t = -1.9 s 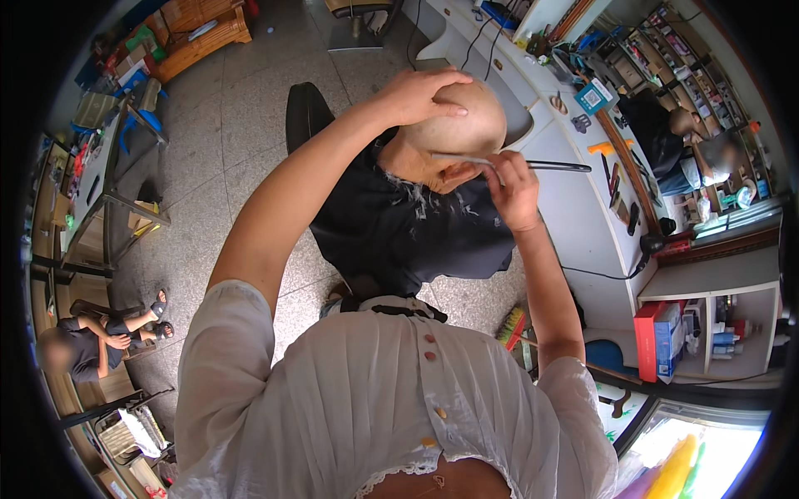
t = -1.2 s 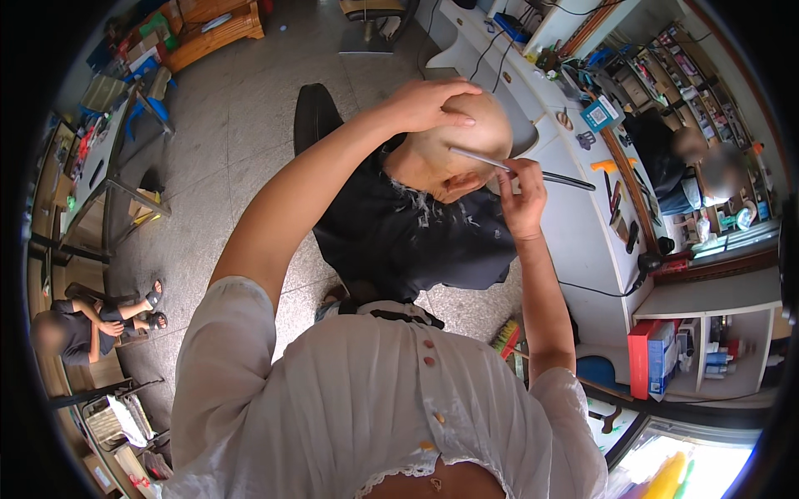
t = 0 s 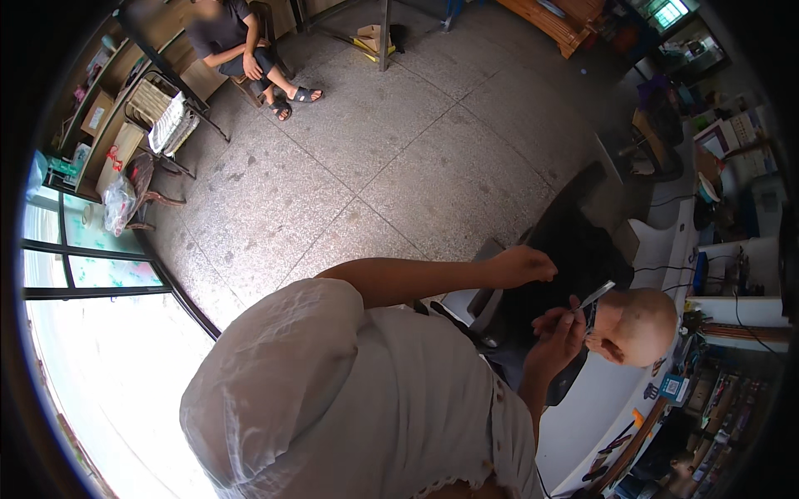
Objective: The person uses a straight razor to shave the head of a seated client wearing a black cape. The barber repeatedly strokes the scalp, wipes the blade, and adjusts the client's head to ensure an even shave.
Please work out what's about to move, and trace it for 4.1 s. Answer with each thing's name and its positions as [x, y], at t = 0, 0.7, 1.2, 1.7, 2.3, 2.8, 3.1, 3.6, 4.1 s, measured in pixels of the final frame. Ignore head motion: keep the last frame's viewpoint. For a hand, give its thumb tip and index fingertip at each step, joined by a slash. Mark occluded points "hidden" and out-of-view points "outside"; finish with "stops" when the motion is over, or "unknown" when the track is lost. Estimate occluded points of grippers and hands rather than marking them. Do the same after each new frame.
straight razor with black handle: [584, 307] [400, 161] [444, 155] [627, 317] [667, 326] [690, 330] [651, 381] [592, 367] [585, 358]
left hand: [552, 273]/[552, 271] [406, 140]/[423, 149] [393, 156]/[406, 128] [440, 189]/[482, 169] [521, 205]/[541, 197] [546, 265]/[557, 262] [561, 291]/[576, 291] [633, 324]/[674, 319] [627, 331]/[668, 331]
right hand: [571, 312]/[568, 299] [394, 177]/[387, 179] [434, 161]/[430, 160] [621, 306]/[625, 303] [681, 289]/[682, 296] [684, 330]/[691, 332] [651, 375]/[655, 372] [591, 361]/[592, 362] [583, 346]/[590, 346]

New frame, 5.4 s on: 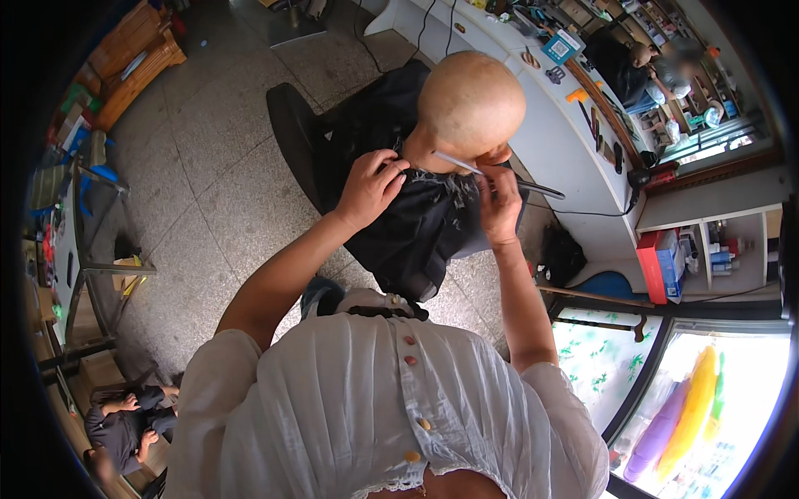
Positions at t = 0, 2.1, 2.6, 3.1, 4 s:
straight razor with black handle: [494, 177] [541, 72] [546, 97] [546, 127] [266, 196]
left hand: [401, 179]/[405, 165] [196, 196]/[193, 176] [162, 191]/[163, 192] [241, 75]/[233, 81] [406, 49]/[410, 55]
right hand: [480, 175]/[484, 170] [532, 82]/[540, 85] [545, 90]/[548, 97] [544, 112]/[551, 120] [269, 191]/[280, 193]

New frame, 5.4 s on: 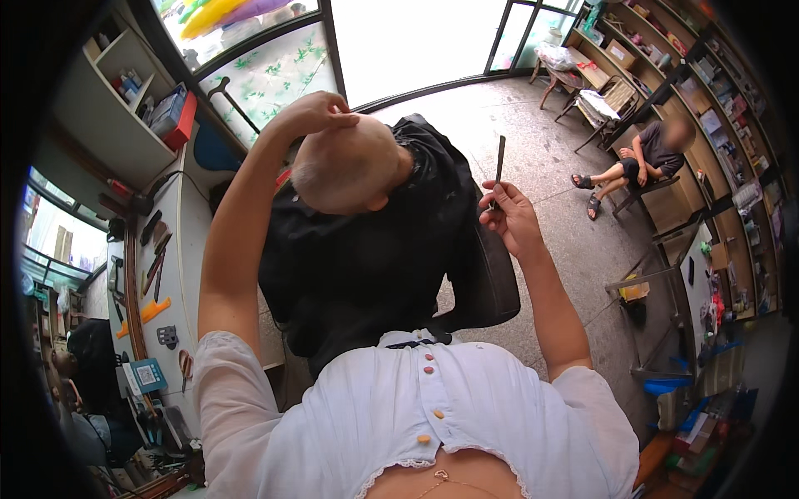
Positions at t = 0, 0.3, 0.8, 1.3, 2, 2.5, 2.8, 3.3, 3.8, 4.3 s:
straight razor with black handle: [497, 181] [420, 161] [415, 146] [415, 143] [419, 150] [421, 153] [415, 159] [421, 153] [418, 158] [405, 169]
right hand: [498, 187]/[486, 188] [421, 165]/[417, 167] [396, 148]/[398, 143] [395, 150]/[397, 145] [402, 154]/[402, 146] [405, 157]/[405, 150] [397, 166]/[397, 158] [408, 153]/[410, 147] [401, 163]/[402, 156] [394, 170]/[396, 163]

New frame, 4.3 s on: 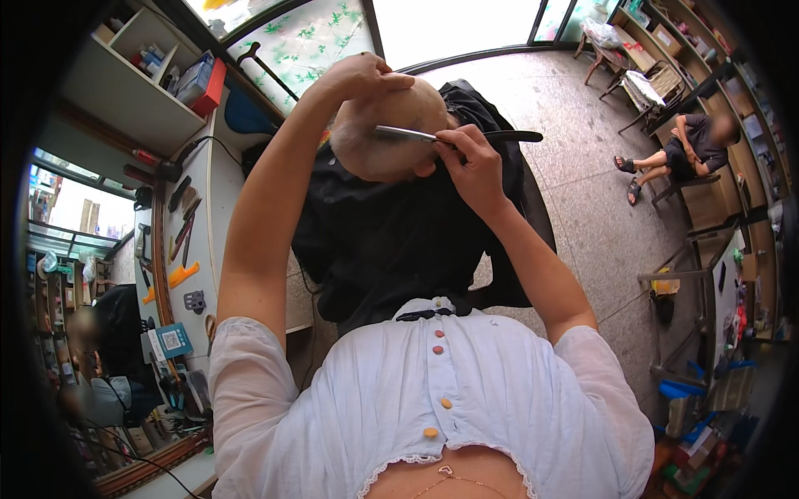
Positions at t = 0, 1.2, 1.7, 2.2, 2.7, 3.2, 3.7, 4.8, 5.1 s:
straight razor with black handle: [456, 138] [453, 148] [471, 117] [460, 140] [469, 101] [468, 103] [469, 91] [448, 94] [443, 93]
left hand: [412, 85]/[386, 77] [411, 82]/[388, 79] [406, 95]/[390, 72] [413, 94]/[392, 72] [410, 81]/[403, 74] stops
right hand: [444, 139]/[447, 131] [439, 149]/[443, 143] [458, 121]/[462, 114] [442, 142]/[447, 136] [450, 99]/[457, 95] [444, 108]/[451, 103] [446, 92]/[453, 90] [423, 102]/[432, 98] [418, 101]/[427, 98]

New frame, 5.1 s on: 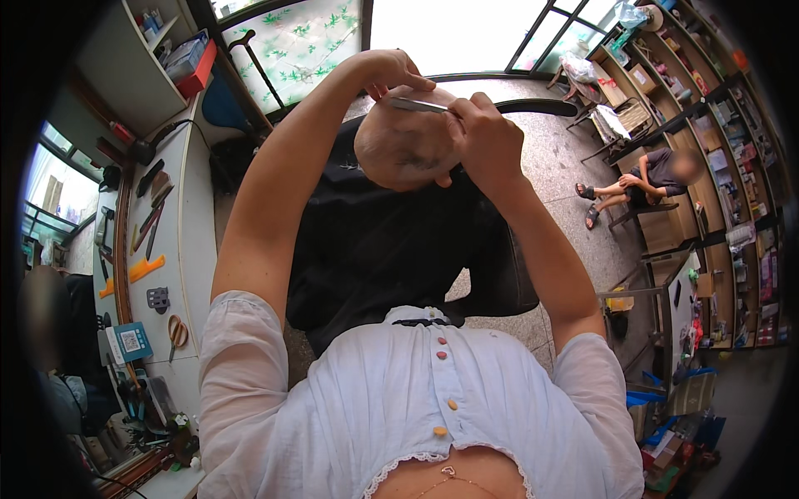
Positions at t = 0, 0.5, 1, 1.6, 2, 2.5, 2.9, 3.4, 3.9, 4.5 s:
straight razor with black handle: [472, 111] [463, 128] [474, 138] [493, 134] [492, 140] [485, 153] [475, 164] [511, 155] [525, 172] [487, 167]
left hand: [437, 88]/[419, 85] [434, 86]/[417, 82] [435, 86]/[418, 82] [433, 95]/[421, 83] [435, 94]/[421, 83] [435, 93]/[420, 81] [435, 92]/[421, 83] [414, 91]/[404, 67] [414, 103]/[406, 78] [447, 101]/[432, 72]
right hand: [449, 114]/[455, 113] [442, 131]/[447, 126] [453, 139]/[459, 137] [472, 136]/[478, 132] [470, 144]/[476, 139] [466, 153]/[471, 148] [457, 166]/[463, 160] [515, 160]/[502, 161] [528, 177]/[515, 172] [476, 161]/[475, 158]

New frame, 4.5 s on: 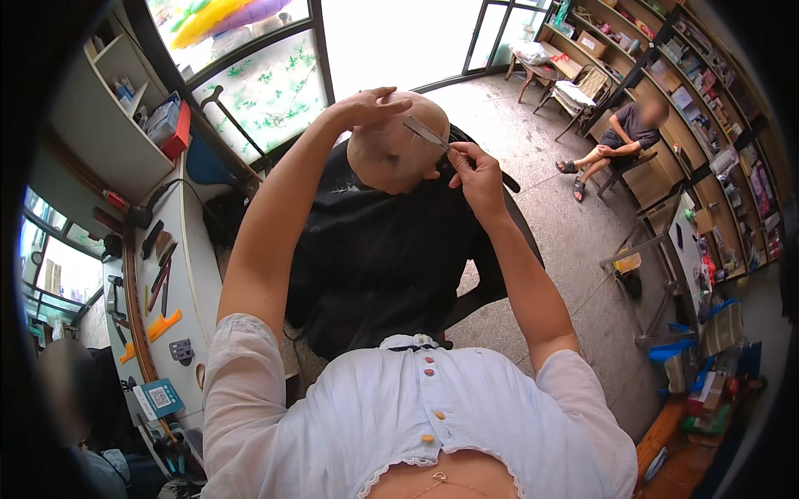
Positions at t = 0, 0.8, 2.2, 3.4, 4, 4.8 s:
straight razor with black handle: [459, 153] [456, 151] [458, 117] [452, 119] [457, 118] [447, 138]
right hand: [448, 151]/[447, 150] [440, 149]/[444, 147] [437, 122]/[442, 119] [432, 123]/[438, 124] [431, 125]/[438, 125] [428, 140]/[433, 139]

